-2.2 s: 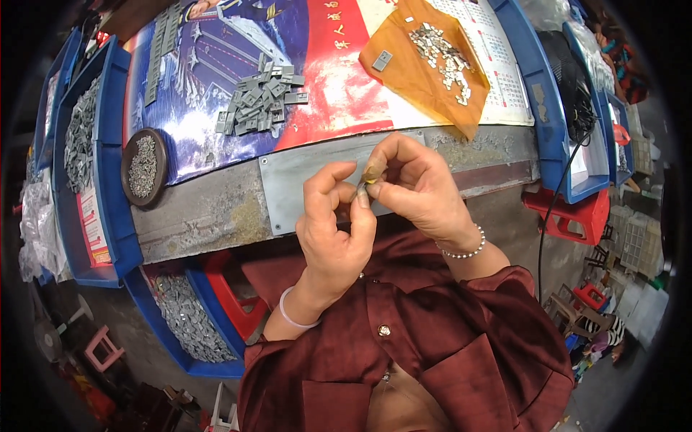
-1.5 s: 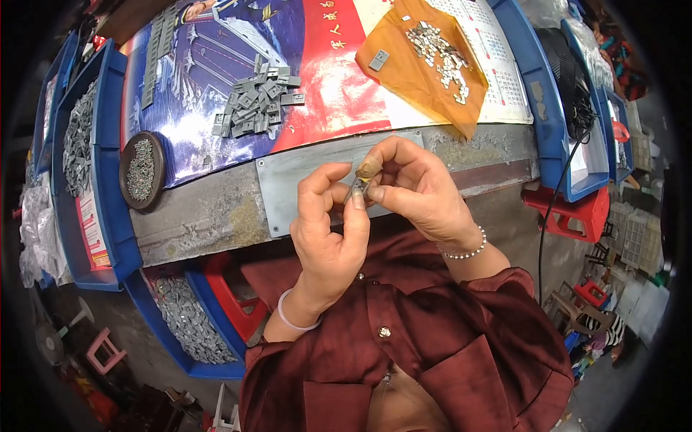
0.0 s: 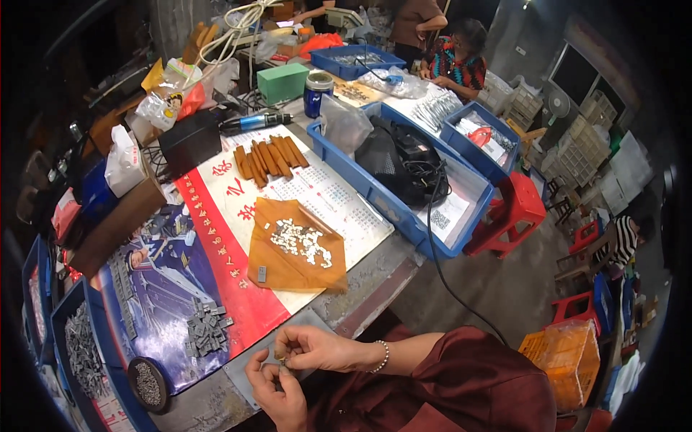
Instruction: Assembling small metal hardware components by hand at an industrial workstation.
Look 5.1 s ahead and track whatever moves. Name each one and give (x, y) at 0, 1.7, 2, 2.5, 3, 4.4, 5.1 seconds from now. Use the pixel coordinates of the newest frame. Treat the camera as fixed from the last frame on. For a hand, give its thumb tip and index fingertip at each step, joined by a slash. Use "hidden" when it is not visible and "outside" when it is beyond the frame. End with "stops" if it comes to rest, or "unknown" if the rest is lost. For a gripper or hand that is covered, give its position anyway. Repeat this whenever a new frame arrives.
small gray rectangular plate: (281, 364) (273, 358) (278, 357) (288, 348) (277, 356) (281, 373) (266, 399)
left hand: (282, 371)/(263, 352) (325, 279)/(318, 267) (329, 315)/(321, 303) (326, 364)/(320, 354) (276, 390)/(259, 374) (275, 383)/(259, 362) (262, 399)/(247, 371)
right hand: (289, 367)/(279, 355) (277, 361)/(273, 351) (283, 361)/(279, 351) (292, 351)/(285, 342) (281, 357)/(276, 345) (288, 360)/(276, 349) (282, 394)/(260, 395)

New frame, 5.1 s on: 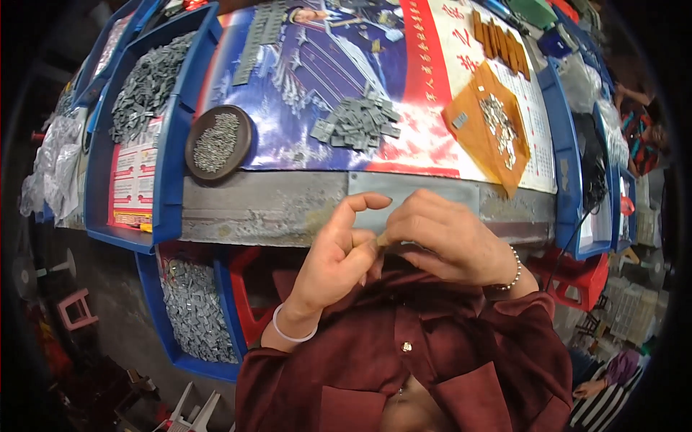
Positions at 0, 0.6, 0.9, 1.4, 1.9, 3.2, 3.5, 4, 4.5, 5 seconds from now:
small gray rectangular plate: (383, 247) (277, 56) (270, 47) (268, 45) hidden hidden hidden hidden hidden hidden
left hand: (373, 243)/(378, 200) (294, 206)/(267, 183) (297, 204)/(270, 183) (298, 203)/(275, 183) (289, 200)/(284, 184) (458, 321)/(476, 303) (440, 299)/(453, 284) (401, 258)/(405, 236) (393, 220)/(390, 192) (375, 225)/(378, 207)
right hand: (410, 254)/(398, 241) (286, 55)/(286, 46) (280, 47)/(281, 36) (275, 44)/(278, 35) (268, 50)/(262, 45) (392, 73)/(392, 66) (396, 115)/(391, 100) (400, 151)/(399, 123) (403, 227)/(408, 197) (411, 237)/(411, 210)

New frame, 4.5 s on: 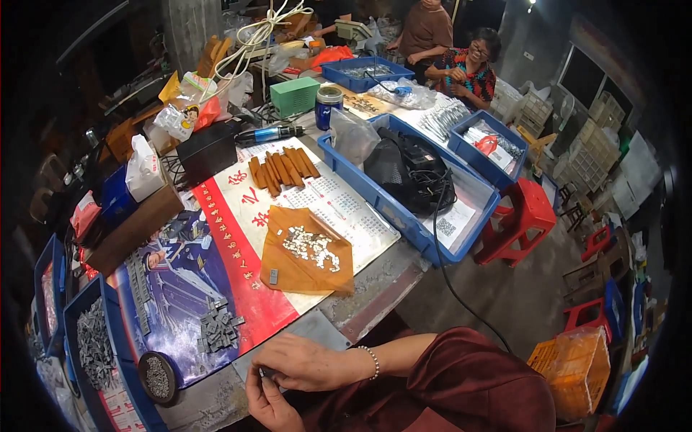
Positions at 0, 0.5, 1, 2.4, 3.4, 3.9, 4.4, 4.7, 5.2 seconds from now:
small gray rectangular plate: (263, 373) (269, 375) (288, 378) (297, 379) stops
tiny silver metal insert: hidden hidden hidden hidden (333, 269) (333, 269) (331, 270) (333, 276) (317, 310)
left hand: (265, 378)/(257, 362) (267, 384)/(262, 372) (295, 383)/(266, 363) (291, 380)/(275, 361) (294, 378)/(279, 360) (295, 379)/(281, 360) unknown
right hand: (277, 378)/(258, 363) (284, 381)/(270, 367) (291, 368)/(281, 355) (323, 314)/(321, 306) (343, 277)/(341, 270) (348, 267)/(343, 258) (345, 275)/(337, 263) (341, 276)/(331, 268) (336, 277)/(328, 269)

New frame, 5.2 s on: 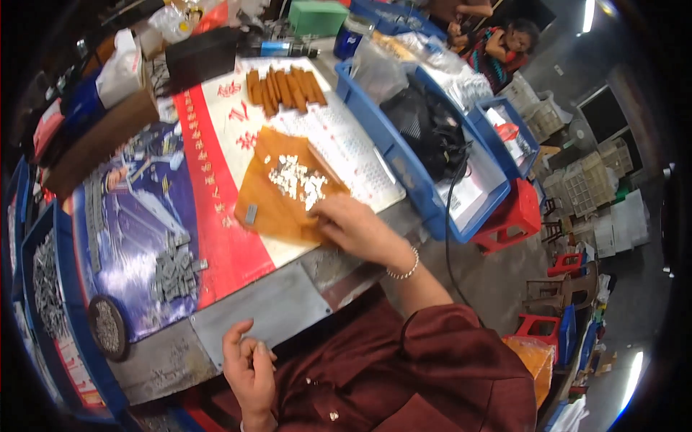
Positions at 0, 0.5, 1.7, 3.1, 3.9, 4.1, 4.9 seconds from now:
small gray rectangular plate: (266, 343) (267, 330) (264, 336) (253, 340) (249, 339) (248, 344) (245, 351)
tiny silver metal insert: (300, 264) (271, 317) (260, 330) hidden hidden hidden hidden
left hand: (259, 346)/(248, 323) (266, 336)/(262, 325) (259, 340)/(260, 336) (255, 344)/(230, 332) (252, 347)/(224, 324) (252, 348)/(224, 332) (241, 353)/(214, 324)
right hand: (326, 226)/(319, 215) (279, 322)/(273, 307) (264, 331)/(259, 316) (265, 334)/(258, 325) (255, 335)/(247, 321) (258, 340)/(249, 327) (257, 349)/(236, 341)

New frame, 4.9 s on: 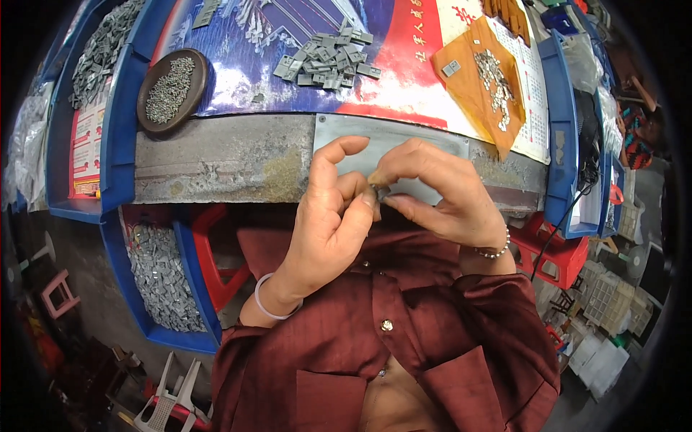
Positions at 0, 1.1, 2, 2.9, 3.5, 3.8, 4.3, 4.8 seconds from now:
small gray rectangular plate: (379, 192) outside hidden hidden hidden hidden hidden hidden
small gray rectangular plate: hidden hidden hidden hidden hidden hidden (337, 26) (320, 168)
right hand: (398, 198)/(390, 174) outside (364, 16)/(361, 6) (339, 31)/(324, 18) (331, 38)/(322, 17) (336, 36)/(328, 20) (342, 34)/(334, 19) (337, 167)/(335, 144)

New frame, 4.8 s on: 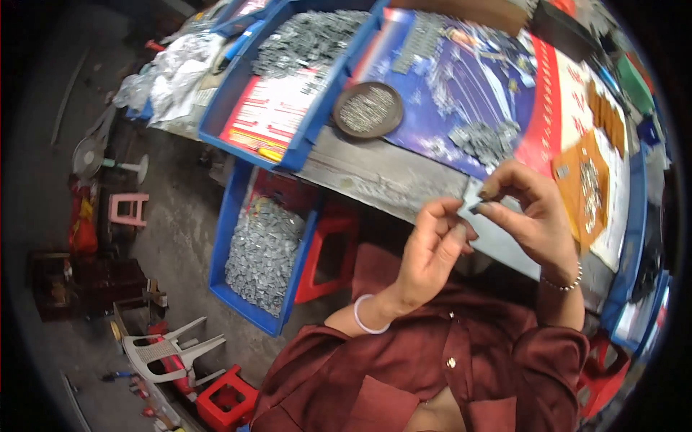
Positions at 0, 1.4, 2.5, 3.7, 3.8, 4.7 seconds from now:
small gray rectangular plate: (476, 206) (505, 254) stops
left hand: (461, 233)/(457, 200) (497, 252)/(497, 219) (497, 249)/(504, 224) (496, 251)/(505, 227) stops
right hand: (486, 209)/(489, 194) (515, 252)/(514, 241) (587, 238)/(591, 233) (587, 234)/(590, 223) (585, 234)/(588, 221) (584, 234)/(589, 231)

